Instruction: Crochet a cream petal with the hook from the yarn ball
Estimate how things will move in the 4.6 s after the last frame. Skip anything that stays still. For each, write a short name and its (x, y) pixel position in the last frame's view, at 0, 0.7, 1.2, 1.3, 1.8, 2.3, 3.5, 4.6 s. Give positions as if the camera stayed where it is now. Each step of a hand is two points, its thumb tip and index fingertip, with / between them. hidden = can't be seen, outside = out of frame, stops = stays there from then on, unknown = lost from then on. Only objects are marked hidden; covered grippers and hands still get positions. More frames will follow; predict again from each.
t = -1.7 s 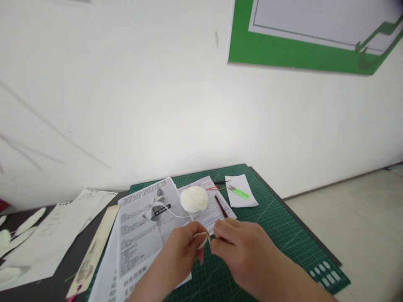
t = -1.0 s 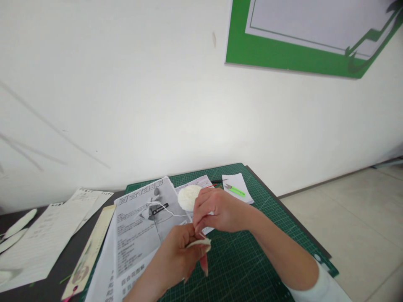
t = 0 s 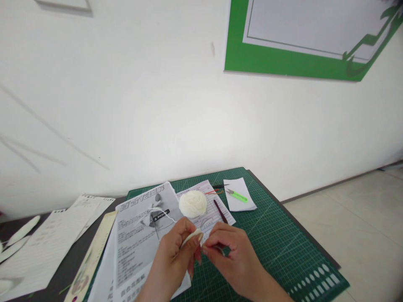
cream crocheted petal with wire and yarn tail: (192, 237) (198, 239) (198, 252) (201, 256) (199, 267) (189, 285) (183, 301) (166, 282)
left hand: (204, 232)/(197, 245) (212, 235)/(210, 243) (214, 245)/(206, 237) (215, 254)/(209, 243) (200, 267)/(196, 277) (163, 280)/(180, 296) outside/(196, 247) (202, 287)/outside
right hand: (206, 247)/(203, 258) (209, 243)/(203, 228) (206, 244)/(204, 256) (210, 242)/(208, 256) (220, 251)/(216, 265) (219, 271)/(213, 282) (212, 282)/(208, 298) outside

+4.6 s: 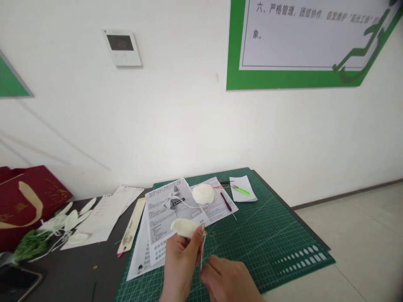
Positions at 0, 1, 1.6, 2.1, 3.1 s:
cream crocheted petal with wire and yarn tail: (186, 227) (199, 255) (209, 275) (204, 268) (208, 276)
left hand: (208, 226)/(201, 250) (193, 227)/(198, 213) (226, 242)/(222, 247) (216, 240)/(213, 236) (221, 275)/(230, 268)
right hand: (207, 274)/(205, 283) (219, 231)/(217, 241) (215, 231)/(216, 241) (222, 249)/(203, 241) (228, 269)/(227, 283)

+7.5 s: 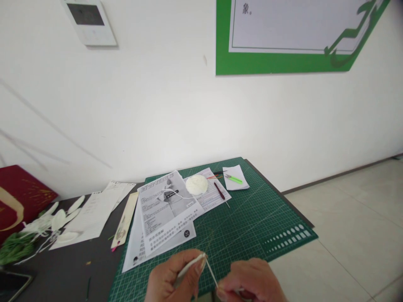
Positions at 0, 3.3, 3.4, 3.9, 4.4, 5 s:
cream crocheted petal with wire and yarn tail: (189, 266) (197, 275) (201, 285) (190, 286) (195, 287) hidden
right hand: (219, 296)/outside (226, 288)/(224, 301) (230, 281)/(227, 293) (213, 293)/(207, 281) (224, 272)/(217, 284) (209, 281)/(207, 282)

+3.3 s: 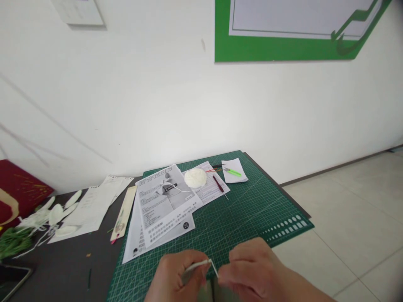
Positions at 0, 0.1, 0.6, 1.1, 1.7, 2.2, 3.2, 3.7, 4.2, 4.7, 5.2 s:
cream crocheted petal with wire and yarn tail: (195, 266) (200, 276) (189, 277) (194, 278) hidden hidden (194, 271) (184, 270) (184, 272) (191, 272) (192, 268)
right hand: (225, 278)/(223, 290) (229, 272)/(226, 282) (212, 283)/(205, 271) (223, 264)/(215, 275) (207, 271)/(206, 273) (205, 255)/(210, 251) (209, 244)/(203, 245) (187, 259)/(185, 230) (200, 264)/(195, 242) (215, 269)/(204, 260) (213, 278)/(204, 270)

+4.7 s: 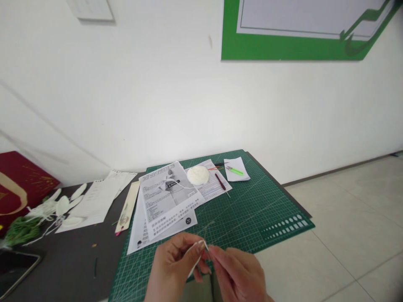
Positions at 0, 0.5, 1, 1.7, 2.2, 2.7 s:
cream crocheted petal with wire and yarn tail: (195, 263) (196, 259) (202, 270) (200, 271) (198, 272) (198, 255)
left hand: (207, 242)/(207, 249) (209, 248)/(212, 255) (214, 251)/(213, 261) (216, 266)/(215, 296) unknown
right hand: (218, 261)/(208, 252) (217, 269)/(207, 261) (219, 270)/(209, 263) (221, 254)/(225, 266) (213, 259)/(209, 249) (203, 263)/(206, 277)

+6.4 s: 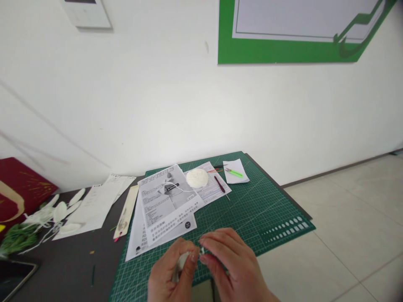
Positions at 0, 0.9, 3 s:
cream crocheted petal with wire and yarn tail: (183, 262) (180, 268) (175, 295)
left hand: (198, 252)/(199, 263) (200, 261)/(197, 280) (185, 259)/(184, 273)
right hand: (206, 256)/(199, 245) (207, 243)/(204, 253) (212, 259)/(205, 267)

